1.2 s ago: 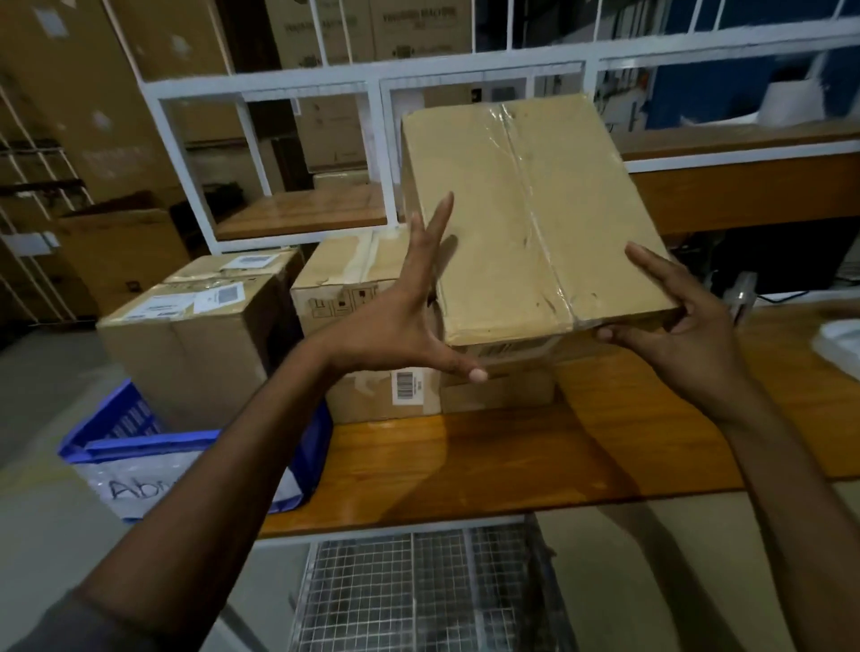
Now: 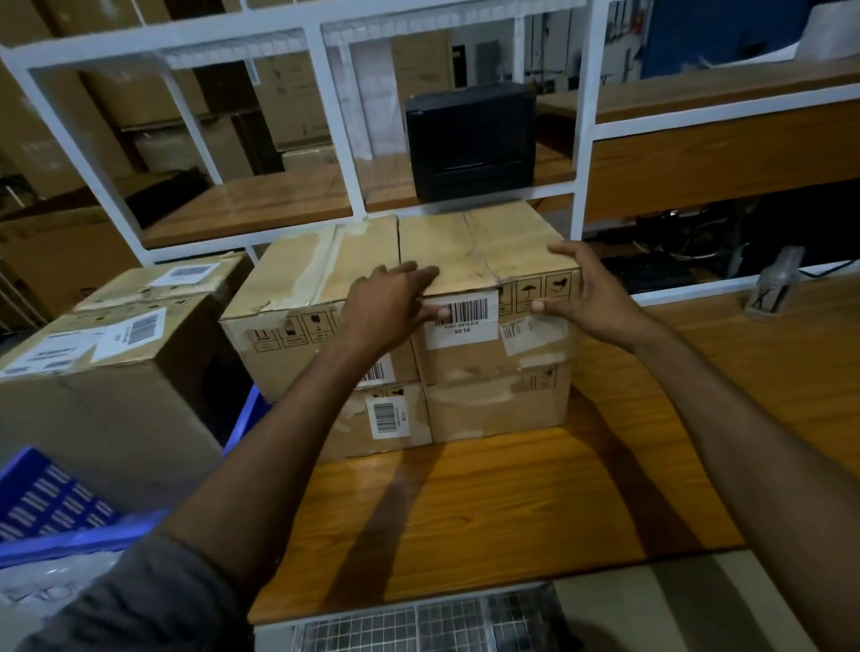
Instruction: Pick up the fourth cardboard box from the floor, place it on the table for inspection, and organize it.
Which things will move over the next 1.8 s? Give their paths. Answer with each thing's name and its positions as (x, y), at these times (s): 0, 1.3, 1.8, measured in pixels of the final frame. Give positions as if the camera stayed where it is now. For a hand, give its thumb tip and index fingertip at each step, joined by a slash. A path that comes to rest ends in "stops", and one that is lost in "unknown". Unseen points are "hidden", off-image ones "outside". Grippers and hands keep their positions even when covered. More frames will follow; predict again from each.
left hand: (449, 309)/(433, 263) (427, 310)/(428, 263) (375, 337)/(378, 270)
right hand: (532, 308)/(546, 249) (524, 301)/(547, 247) (474, 326)/(495, 272)

